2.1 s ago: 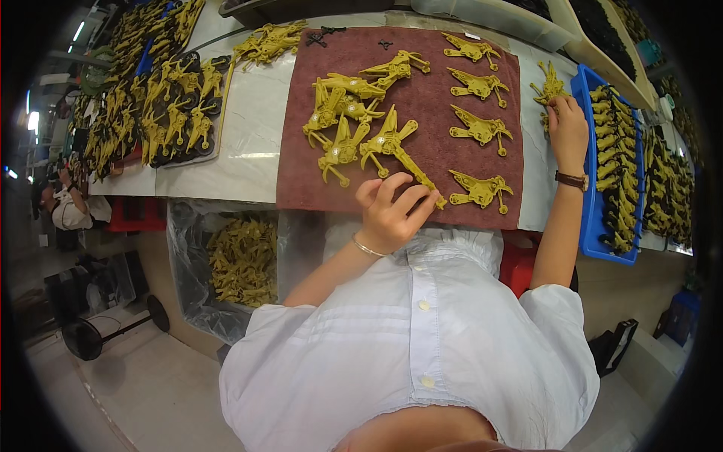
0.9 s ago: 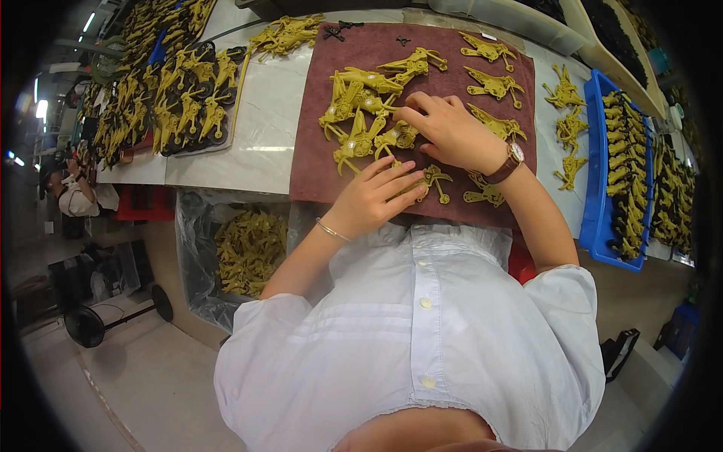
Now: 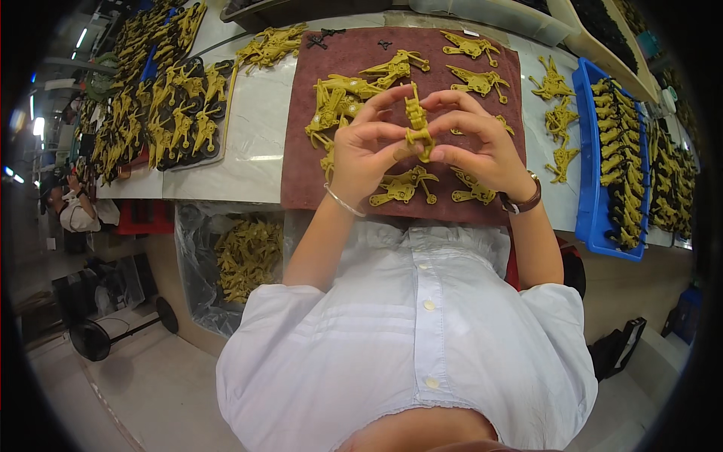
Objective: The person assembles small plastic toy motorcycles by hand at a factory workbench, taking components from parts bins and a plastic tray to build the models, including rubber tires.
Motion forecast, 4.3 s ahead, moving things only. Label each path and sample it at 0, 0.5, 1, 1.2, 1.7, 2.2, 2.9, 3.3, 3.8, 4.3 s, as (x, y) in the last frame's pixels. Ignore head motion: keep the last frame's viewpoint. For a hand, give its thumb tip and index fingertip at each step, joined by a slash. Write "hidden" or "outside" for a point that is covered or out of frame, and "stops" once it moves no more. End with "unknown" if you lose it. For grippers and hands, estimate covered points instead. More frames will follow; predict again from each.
yellow toy motorcycle body: (417, 122) (463, 128) (447, 139) (445, 139) (411, 135) (403, 145) stops
yellow toy motorcycle body: (329, 154) (329, 154) (329, 154) (329, 154) (329, 154) (329, 154) (333, 146) (333, 135) (353, 158) (311, 174)
left hand: (418, 150)/(417, 132) (455, 149)/(448, 138) (453, 166)/(449, 154) (448, 163)/(446, 155) (421, 143)/(423, 137) (394, 153)/(411, 138) (339, 168)/(326, 141) (344, 154)/(330, 132) (370, 189)/(366, 180) (318, 191)/(322, 182)
right hand: (435, 155)/(431, 138) (484, 134)/(478, 128) (463, 150)/(461, 145) (462, 149)/(460, 144) (551, 78)/(550, 69) (430, 151)/(424, 127) (427, 146)/(415, 125) (370, 183)/(355, 165) (408, 160)/(399, 149) (557, 85)/(558, 77)

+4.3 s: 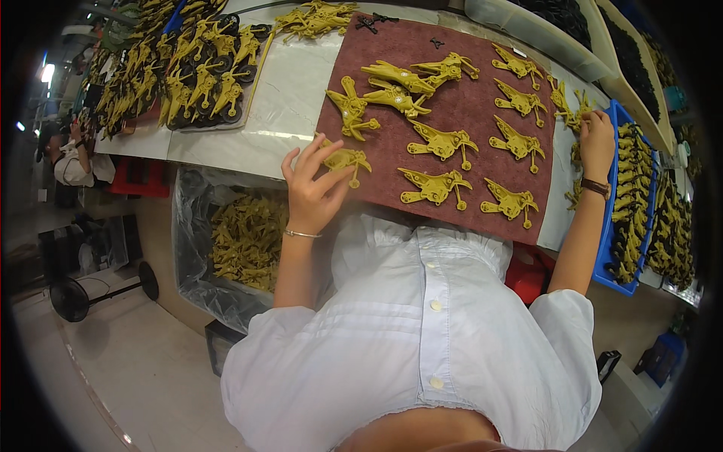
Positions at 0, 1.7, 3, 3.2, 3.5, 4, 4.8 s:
yellow toy motorcycle body: (446, 69) (446, 69) (487, 80) (492, 91) (499, 98) (506, 106) (455, 95)
left hand: (344, 178)/(351, 170) (344, 134)/(354, 128) (446, 91)/(466, 64) (482, 124)/(495, 98) (494, 125)/(503, 112) (503, 132)/(503, 117) (452, 103)/(460, 95)
right hand: (586, 119)/(588, 112) (529, 100)/(532, 87) (511, 63)/(500, 59) (509, 72)/(508, 77) (517, 84)/(513, 84) (517, 124)/(516, 117) (539, 116)/(548, 105)

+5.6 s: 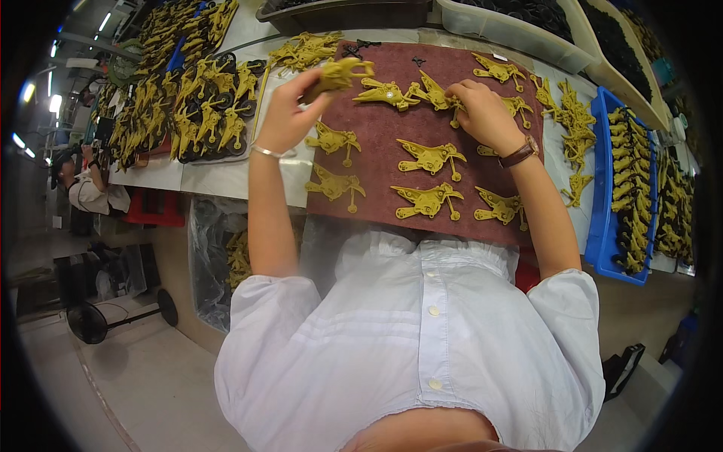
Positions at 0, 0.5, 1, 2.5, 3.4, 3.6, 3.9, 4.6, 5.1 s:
yellow toy motorcycle body: (334, 139) (334, 139) (334, 139) (334, 139) (343, 131) (346, 132) (357, 126) (350, 128) (350, 128)
yellow toy motorcycle body: (336, 77) (279, 259) hidden hidden hidden hidden hidden hidden hidden
yellow toy motorcycle body: (387, 95) (375, 91) (366, 90) (363, 91) (358, 89) stops
left hand: (331, 100)/(332, 81) (283, 265)/(279, 263) (331, 156)/(326, 138) (351, 105)/(366, 81) (345, 146)/(358, 123) (347, 142)/(359, 123) (358, 135)/(366, 115) (329, 208)/(347, 177) (337, 193)/(349, 160)
right hand: (460, 110)/(452, 94) (384, 101)/(376, 76) (388, 80)/(377, 64) (437, 114)/(446, 92) (435, 165)/(427, 137) (431, 186)/(424, 145) (427, 208)/(426, 188) (431, 220)/(428, 196) (408, 161)/(407, 130)

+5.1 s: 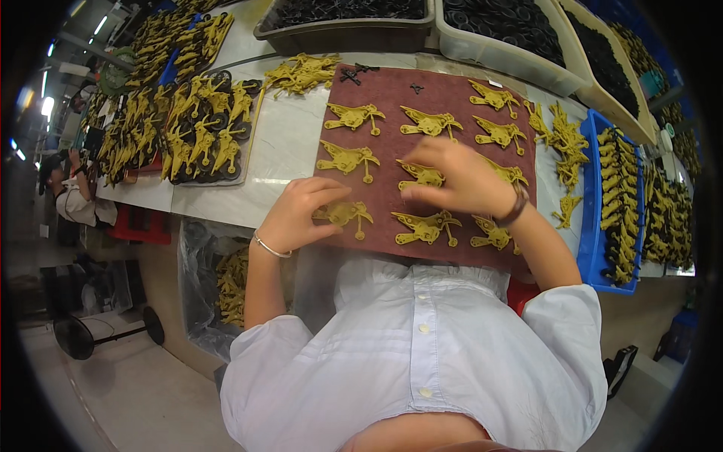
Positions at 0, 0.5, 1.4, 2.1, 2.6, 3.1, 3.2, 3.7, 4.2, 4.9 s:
black toy handlebar: hidden (362, 72) (368, 96) (373, 105) (379, 103) (368, 104) stops
black toy handlebar: (350, 76) (356, 74) (381, 99) (390, 95) (390, 97) (396, 107) (393, 117) (367, 135) (365, 146) (362, 155)
black toy handlebar: hidden (363, 70) (383, 100) hidden hidden hidden hidden hidden hidden hidden
left hand: (336, 224)/(349, 191) (334, 188)/(335, 164) (354, 96)/(352, 88) (356, 135)/(359, 109) (352, 129)/(373, 109) (360, 121)/(370, 97) (370, 123)/(375, 102) (362, 150)/(360, 140) (352, 176)/(351, 154) (342, 171)/(338, 151)
right hand: (409, 194)/(408, 162) (358, 80)/(355, 67) (375, 88)/(367, 96) (380, 104)/(381, 98) (382, 107)/(380, 99) (378, 120)/(380, 118) (378, 128)/(380, 120) (371, 142)/(373, 137) (373, 146)/(373, 140) (368, 161)/(353, 148)

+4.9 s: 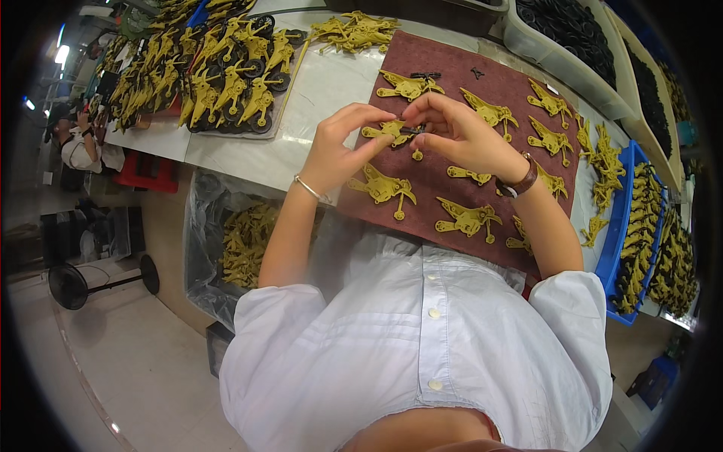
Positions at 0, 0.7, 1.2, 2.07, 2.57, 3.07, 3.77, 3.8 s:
left hand: (390, 143)/(389, 120) (368, 199)/(376, 173) (372, 198)/(377, 173) (327, 171)/(317, 158) (329, 171)/(321, 160) stops
right hand: (420, 138)/(405, 120) (402, 186)/(403, 176) (403, 181)/(413, 174) outside (403, 2)/outside (411, 1)/outside outside outside

